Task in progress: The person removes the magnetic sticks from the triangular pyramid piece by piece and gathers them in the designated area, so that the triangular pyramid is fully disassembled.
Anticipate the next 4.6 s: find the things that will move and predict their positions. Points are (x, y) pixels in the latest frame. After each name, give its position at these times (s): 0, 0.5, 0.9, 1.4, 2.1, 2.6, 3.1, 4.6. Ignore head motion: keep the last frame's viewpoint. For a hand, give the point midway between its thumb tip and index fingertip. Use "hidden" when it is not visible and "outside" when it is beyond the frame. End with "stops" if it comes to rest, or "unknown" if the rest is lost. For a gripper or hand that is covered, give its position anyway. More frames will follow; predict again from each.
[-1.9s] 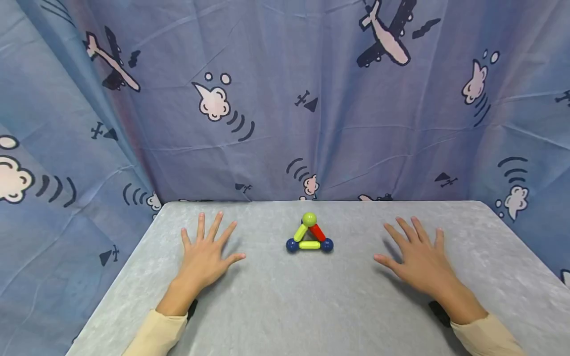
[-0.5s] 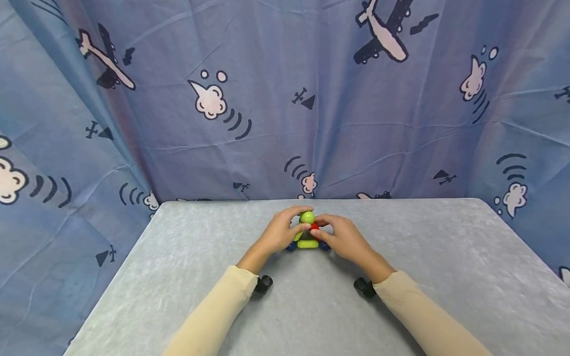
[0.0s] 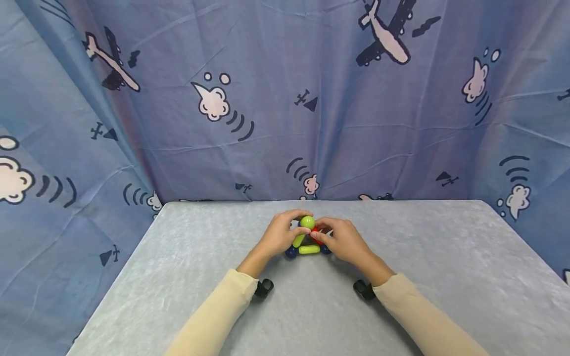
green magnetic ball: (307, 222) (300, 220) (294, 222) (284, 232) (273, 246) (271, 251) stops
yellow-green magnetic stick: (298, 239) (297, 239) (294, 241) (290, 249) (288, 259) stops
light blue magnetic stick: hidden hidden hidden (295, 234) (288, 243) stops
red magnetic stick: (316, 233) (317, 234) (323, 235) (333, 239) (348, 245) (350, 251) (350, 252) (358, 257)
red magnetic stick: hidden (311, 235) (312, 238) (313, 243) (316, 246) (316, 245) (316, 245) hidden
yellow-green magnetic stick: hidden hidden (300, 240) (299, 249) (302, 254) stops
yellow-green magnetic stick: (309, 249) (310, 250) (310, 252) (313, 258) (319, 261) stops
dark blue magnetic ball: (292, 252) (292, 254) (293, 257) (296, 265) (303, 270) stops
dark blue magnetic ball: hidden (307, 227) (303, 228) (300, 235) stops
left hand: (321, 222) (314, 219) (308, 220) (297, 230) (285, 246) (283, 251) stops
right hand: (320, 231) (322, 231) (329, 231) (342, 235) (360, 242) (366, 250) (363, 253) (294, 244)

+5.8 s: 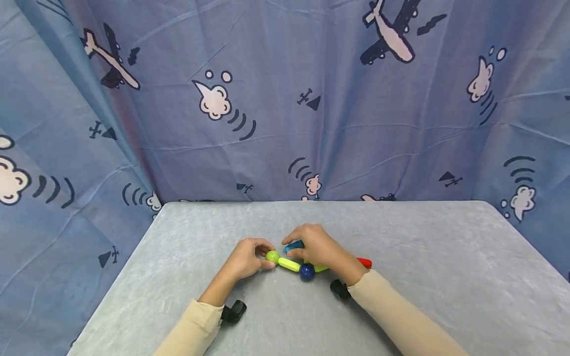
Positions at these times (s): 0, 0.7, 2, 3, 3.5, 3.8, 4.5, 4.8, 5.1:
green magnetic ball: (273, 257) (273, 258) (271, 257) (270, 255) (258, 238) (254, 231) (254, 219) stops
left hand: (285, 257) (286, 258) (283, 257) (282, 255) (270, 238) (266, 230) (264, 217) stops
right hand: (294, 250) (296, 267) (302, 265) (339, 257) stops

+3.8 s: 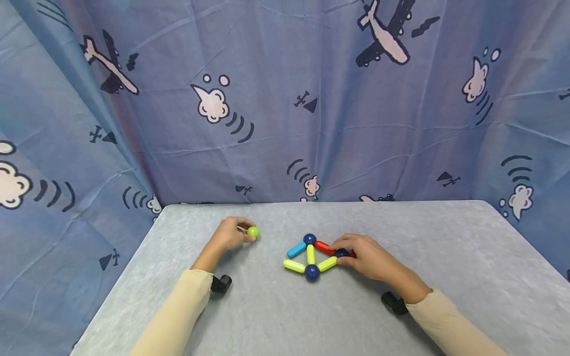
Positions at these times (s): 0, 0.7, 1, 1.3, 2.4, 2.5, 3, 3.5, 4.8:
green magnetic ball: (253, 232) (253, 221) stops
left hand: (265, 232) (264, 219) (264, 219) (264, 218) (295, 247) (302, 255) (307, 268) (309, 272) (303, 273)
right hand: (342, 255) (342, 255) (342, 255) (341, 256) (338, 259) (335, 261) (322, 272) (319, 277) (328, 277)

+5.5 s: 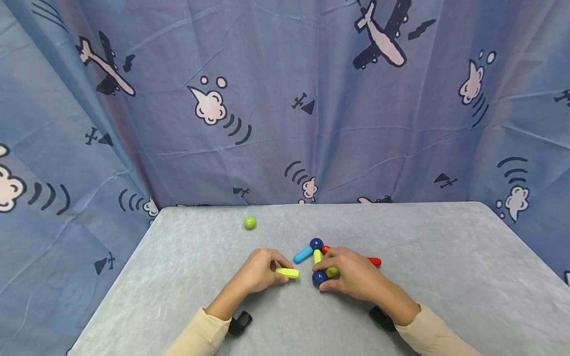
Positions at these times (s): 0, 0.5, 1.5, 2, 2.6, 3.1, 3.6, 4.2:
yellow-green magnetic stick: (288, 272) (274, 265) (239, 249) (234, 246) stops
left hand: (301, 274) (287, 268) (251, 251) (244, 246) (244, 247) (244, 246) (242, 242) (296, 257)

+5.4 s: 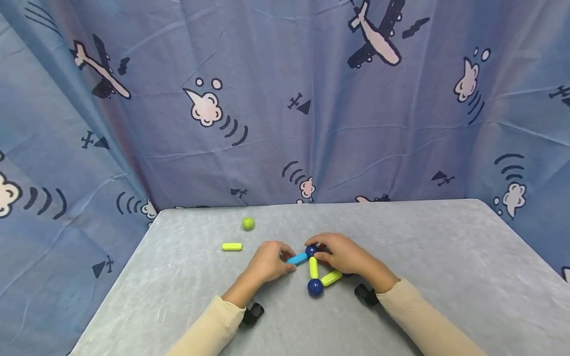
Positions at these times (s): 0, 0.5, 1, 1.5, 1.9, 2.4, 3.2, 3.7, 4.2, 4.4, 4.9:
light blue magnetic stick: (297, 259) (295, 257) (295, 257) (294, 258) (289, 261) (290, 260) (268, 256) (246, 254) (228, 252) stops
left hand: (306, 262) (303, 259) (302, 259) (301, 260) (297, 262) (298, 262) (276, 258) (255, 255) (236, 253) stops

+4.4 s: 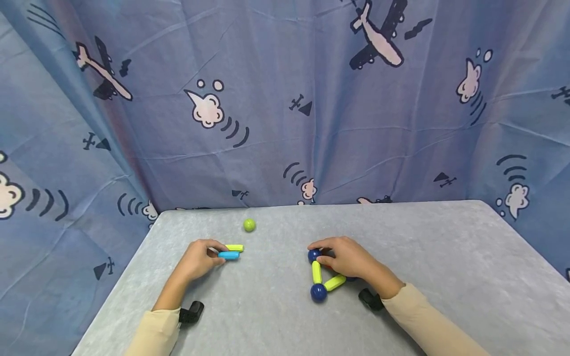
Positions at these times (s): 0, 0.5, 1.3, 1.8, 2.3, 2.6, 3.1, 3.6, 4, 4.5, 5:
dark blue magnetic ball: (313, 256) (314, 256) (314, 255) (314, 255) (314, 255) (314, 255) (315, 254) (314, 255) (314, 254) (309, 252) (300, 253)
left hand: (236, 255) (235, 257) (235, 256) (235, 250) (294, 250) (317, 250) (327, 254) (326, 254) (325, 255) (321, 252) (312, 253)
right hand: (322, 254) (322, 254) (322, 254) (329, 254) (336, 262) (336, 262) (336, 263) (336, 263) (337, 264) (339, 263) (340, 260)

